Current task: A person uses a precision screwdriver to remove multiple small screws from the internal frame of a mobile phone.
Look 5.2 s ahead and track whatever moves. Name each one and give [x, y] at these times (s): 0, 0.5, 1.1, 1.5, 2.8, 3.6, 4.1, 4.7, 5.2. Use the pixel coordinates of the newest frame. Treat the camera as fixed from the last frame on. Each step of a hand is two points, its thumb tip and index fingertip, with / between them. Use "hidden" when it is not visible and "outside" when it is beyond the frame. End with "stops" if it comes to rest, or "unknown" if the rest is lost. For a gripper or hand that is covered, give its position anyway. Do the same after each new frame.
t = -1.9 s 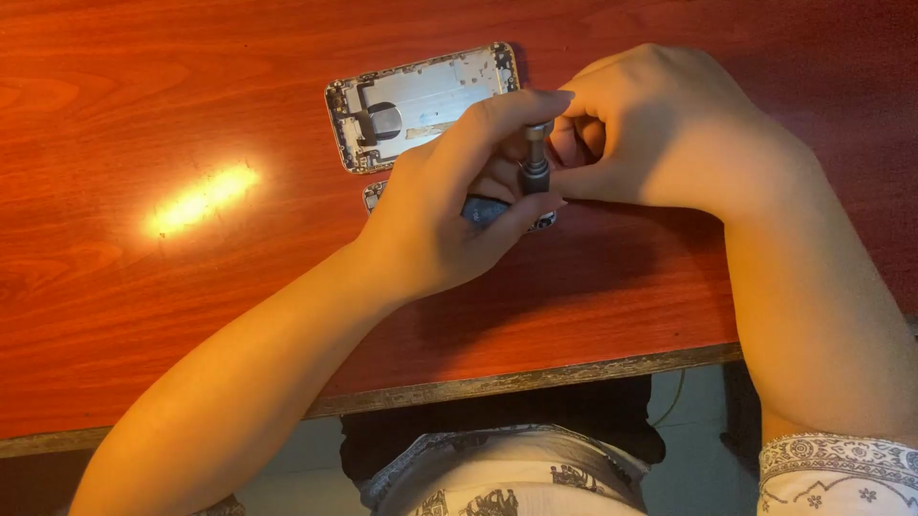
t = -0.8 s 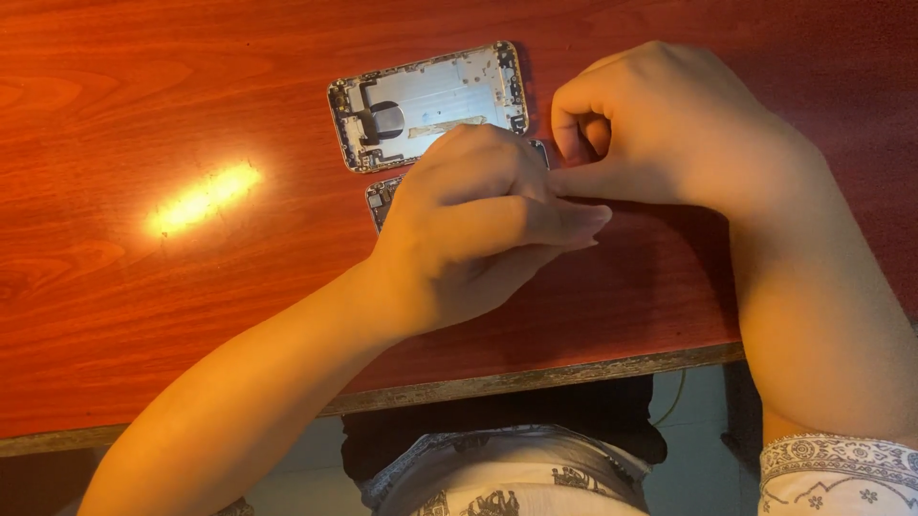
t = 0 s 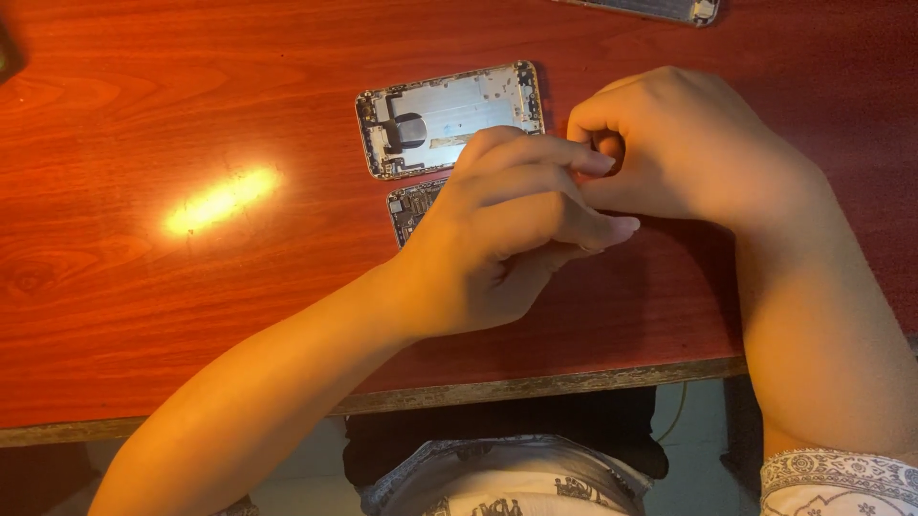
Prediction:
metal precision screwdriver: hidden hidden [498, 120] [425, 56] [464, 87] [474, 94] stops
left hand: [591, 221]/[617, 233] [599, 234]/[608, 255] [506, 145]/[517, 66] [438, 86]/outside [488, 112]/[445, 14] [488, 126]/[460, 24] [495, 124]/[468, 32] stops
right hand: [588, 189]/[612, 182] [579, 193]/[606, 186] [551, 202]/[595, 184] [550, 203]/[585, 175] [498, 157]/[508, 143] [502, 159]/[514, 153] [507, 163]/[514, 147] [502, 160]/[513, 151] [514, 169]/[515, 144]

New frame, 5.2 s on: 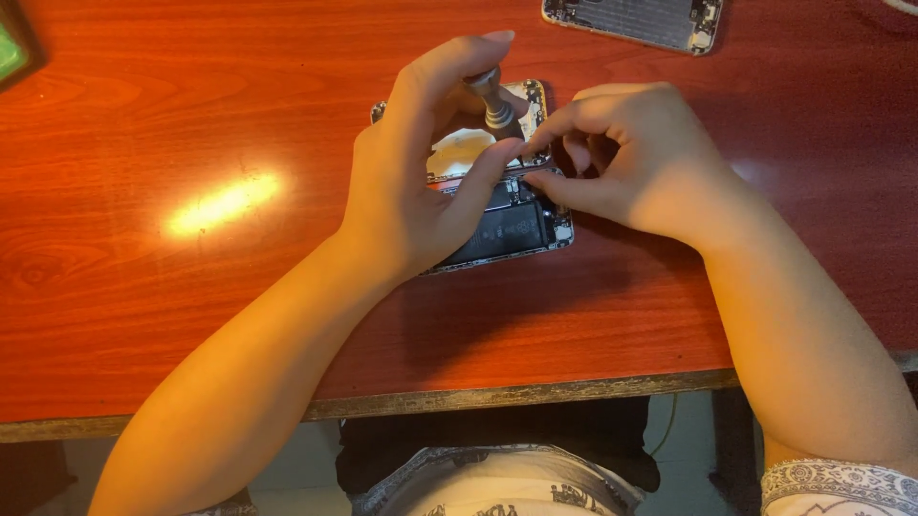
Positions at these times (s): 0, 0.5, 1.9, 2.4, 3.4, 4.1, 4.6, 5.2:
metal precision screwdriver: [499, 113] [468, 117] [487, 158] [488, 166] hidden hidden hidden [469, 144]
left hand: [509, 139]/[496, 51] [489, 148]/[476, 51] [504, 163]/[499, 160] [498, 165]/[499, 161] [483, 184]/[509, 136] [463, 198]/[509, 152] [458, 215]/[509, 168] [465, 163]/[479, 105]
right hand: [525, 181]/[527, 158] [554, 199]/[590, 177] [556, 196]/[595, 177] [559, 194]/[590, 177] [552, 198]/[587, 182] [550, 199]/[588, 179] [549, 197]/[589, 177] [557, 185]/[582, 161]

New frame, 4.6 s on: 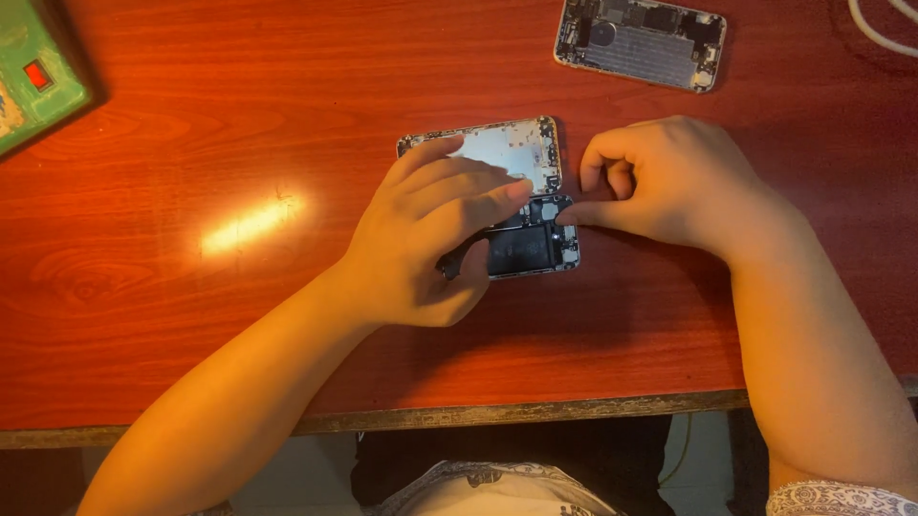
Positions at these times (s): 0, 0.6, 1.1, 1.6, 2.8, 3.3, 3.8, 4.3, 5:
metal precision screwdriver: hidden [484, 173] [473, 159] [512, 158] [536, 193] [501, 153] [506, 160] [530, 172] [539, 189]
left hand: [474, 238]/[522, 196] [481, 190]/[494, 139] [490, 182]/[460, 108] [516, 177]/[515, 112] [510, 222]/[558, 168] [507, 174]/[501, 101] [514, 184]/[494, 112] [535, 200]/[536, 127] [500, 243]/[568, 194]
right hand: [559, 220]/[597, 201] [567, 209]/[590, 187] [539, 186]/[546, 184] [567, 199]/[581, 194] [563, 211]/[580, 199] [547, 201]/[546, 197] [535, 203]/[539, 203] [563, 191]/[567, 186] [557, 206]/[588, 211]

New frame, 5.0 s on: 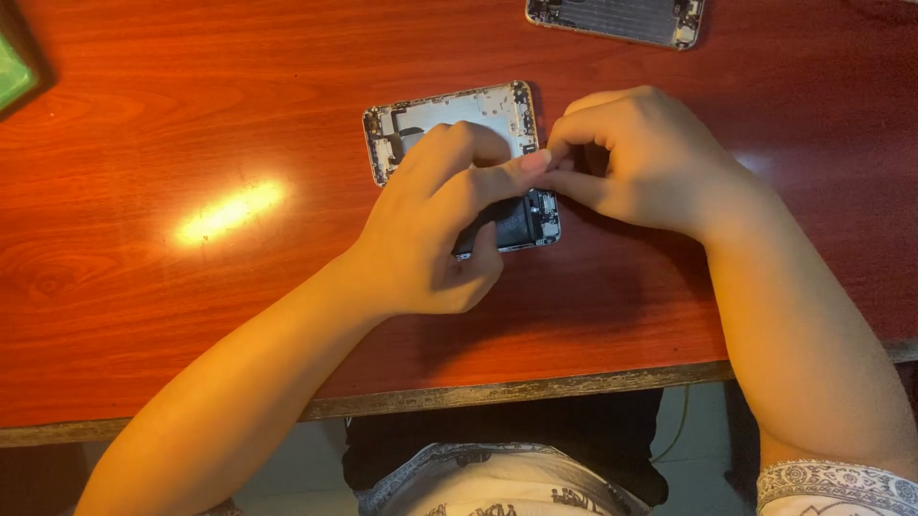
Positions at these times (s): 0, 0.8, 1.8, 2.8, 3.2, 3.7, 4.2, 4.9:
metal precision screwdriver: [512, 161] [523, 182] [490, 135] [448, 113] [428, 101] [480, 137] [529, 173] [499, 143]
left hand: [475, 220]/[539, 162] [483, 234]/[547, 145] [496, 162]/[486, 85] [466, 138]/[423, 55] [447, 122]/[394, 39] [495, 164]/[468, 86] [528, 197]/[541, 134] [506, 170]/[486, 94]
right hand: [536, 180]/[568, 183] [536, 177]/[579, 181] [534, 186]/[530, 183] [550, 164]/[567, 161] [554, 153]/[557, 149] [550, 171]/[565, 167] [560, 181]/[564, 183] [531, 197]/[541, 194]

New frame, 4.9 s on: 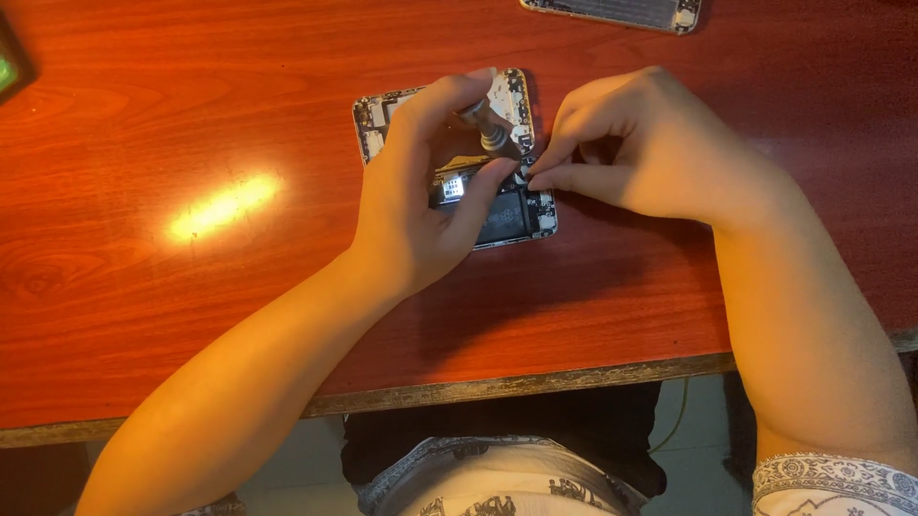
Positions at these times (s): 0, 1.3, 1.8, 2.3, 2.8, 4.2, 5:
metal precision screwdriver: [493, 135] [507, 159] [563, 211] [534, 193] [538, 196] [586, 246] [540, 198]
left hand: [502, 163]/[479, 84] [512, 182]/[497, 116] [542, 234]/[581, 158] [527, 214]/[548, 152] [533, 216]/[546, 154] [570, 229]/[606, 216] [542, 218]/[564, 157]
right hand: [528, 191]/[538, 187] [531, 198]/[542, 196] [576, 165]/[574, 174] [557, 167]/[576, 167] [561, 176]/[563, 176] [571, 180]/[570, 182] [564, 182]/[576, 176]

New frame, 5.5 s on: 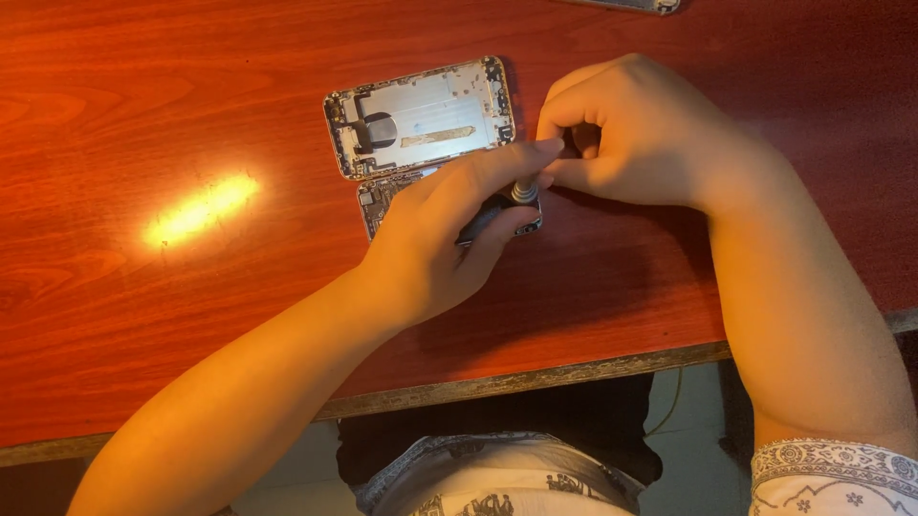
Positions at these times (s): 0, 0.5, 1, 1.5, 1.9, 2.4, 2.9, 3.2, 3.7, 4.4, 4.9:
metal precision screwdriver: [524, 191] [527, 203] [531, 215] [529, 208] [500, 170] [462, 132] [465, 134] [489, 164] [515, 197] [518, 193] [524, 206]
left hand: [528, 212]/[543, 149] [499, 223]/[588, 210] [521, 216]/[558, 184] [521, 218]/[552, 169] [501, 191]/[504, 123] [482, 162]/[438, 77] [484, 162]/[445, 68] [498, 191]/[484, 106] [515, 214]/[537, 153] [521, 213]/[538, 152] [519, 217]/[549, 166]
right hand: [552, 175]/[561, 173] [550, 181]/[560, 178] [541, 180]/[544, 179] [558, 173]/[546, 183] [523, 171]/[534, 164] [511, 196]/[522, 191] [522, 167]/[527, 163] [521, 182]/[545, 175] [544, 171]/[557, 171] [553, 167]/[569, 171] [538, 167]/[552, 173]

